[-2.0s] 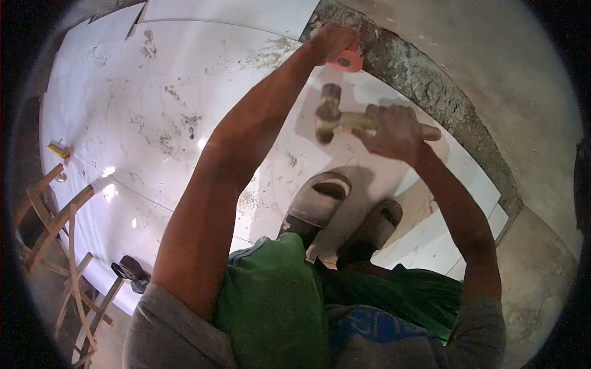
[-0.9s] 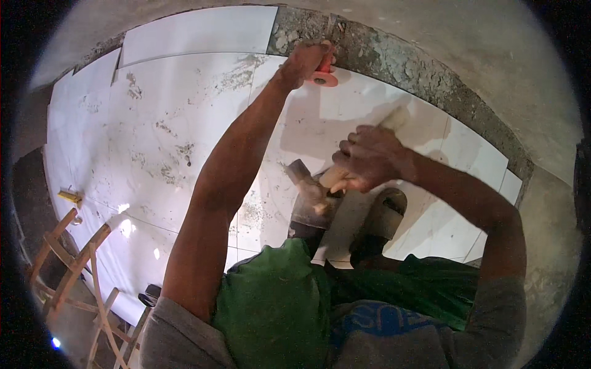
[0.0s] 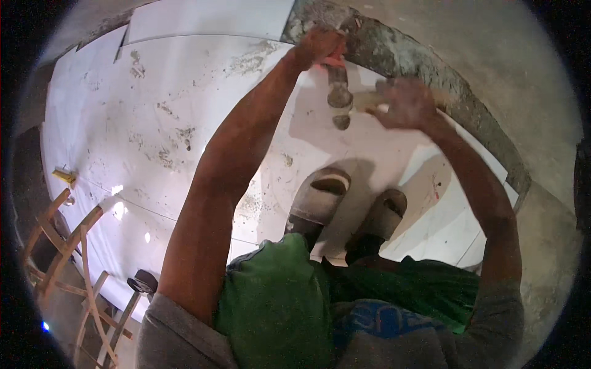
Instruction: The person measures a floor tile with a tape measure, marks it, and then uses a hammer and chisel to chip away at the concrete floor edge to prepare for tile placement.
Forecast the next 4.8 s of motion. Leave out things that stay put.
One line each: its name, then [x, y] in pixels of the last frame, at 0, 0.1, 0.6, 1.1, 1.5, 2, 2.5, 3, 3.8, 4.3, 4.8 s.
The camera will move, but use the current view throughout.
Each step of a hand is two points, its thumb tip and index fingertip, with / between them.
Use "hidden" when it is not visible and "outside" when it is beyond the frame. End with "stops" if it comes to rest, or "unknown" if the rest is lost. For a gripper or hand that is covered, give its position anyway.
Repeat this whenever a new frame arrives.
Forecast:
ball-peen hammer with wooden handle: [364, 101] [357, 124] [346, 171] [374, 114] [390, 89] [363, 97] [420, 132] [385, 176] [380, 155] [351, 174] [349, 189]
chisel with orange hand guard: [333, 57] [337, 60] [345, 58] [356, 54] [361, 53] [342, 45] [327, 54] [298, 66] [356, 70] [359, 72] [359, 73]
left hand: [341, 63]/[339, 56] [345, 60]/[343, 54] [346, 59]/[347, 48] [359, 54]/[357, 44] [367, 59]/[362, 46] [348, 57]/[351, 46] [337, 52]/[334, 45] [303, 67]/[303, 56] [372, 70]/[363, 57] [366, 64]/[361, 60] [366, 78]/[371, 56]
right hand: [365, 118]/[379, 102] [365, 141]/[376, 120] [363, 159]/[370, 133] [382, 140]/[390, 121] [387, 128]/[399, 103] [385, 114]/[399, 95] [425, 145]/[442, 132] [390, 188]/[403, 177] [383, 168]/[392, 160] [361, 176]/[363, 165] [364, 183]/[365, 165]

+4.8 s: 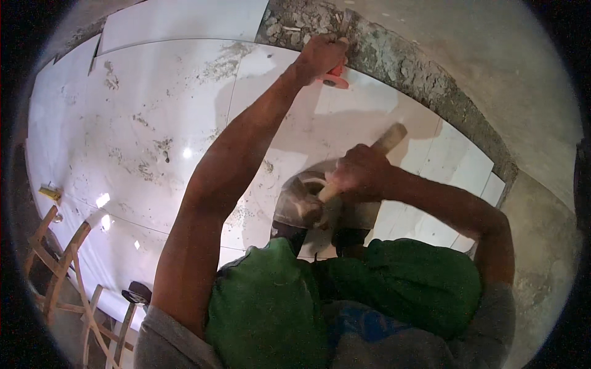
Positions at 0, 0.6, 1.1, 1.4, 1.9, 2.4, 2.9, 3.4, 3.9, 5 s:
ball-peen hammer with wooden handle: [330, 190] [345, 122] [346, 164] [363, 121] [345, 160] [354, 174] [371, 157] [346, 190] [356, 163] [354, 106]
chisel with orange hand guard: [336, 68] [333, 65] [340, 59] [343, 60] [339, 55] [345, 52] [336, 73] [345, 70] [345, 66] [333, 52]
left hand: [343, 73]/[349, 50] [343, 53]/[340, 46] [339, 55]/[340, 47] [335, 54]/[332, 44] [348, 55]/[344, 45] [344, 55]/[343, 44] [347, 66]/[341, 57] [364, 62]/[353, 60] [355, 73]/[354, 55] [339, 58]/[338, 50]
right hand: [345, 183]/[345, 164] [358, 135]/[360, 123] [360, 163]/[363, 150] [363, 136]/[369, 126] [362, 159]/[363, 149] [369, 163]/[367, 151] [377, 167]/[381, 157] [365, 192]/[367, 177] [374, 156]/[375, 148] [365, 125]/[369, 118]

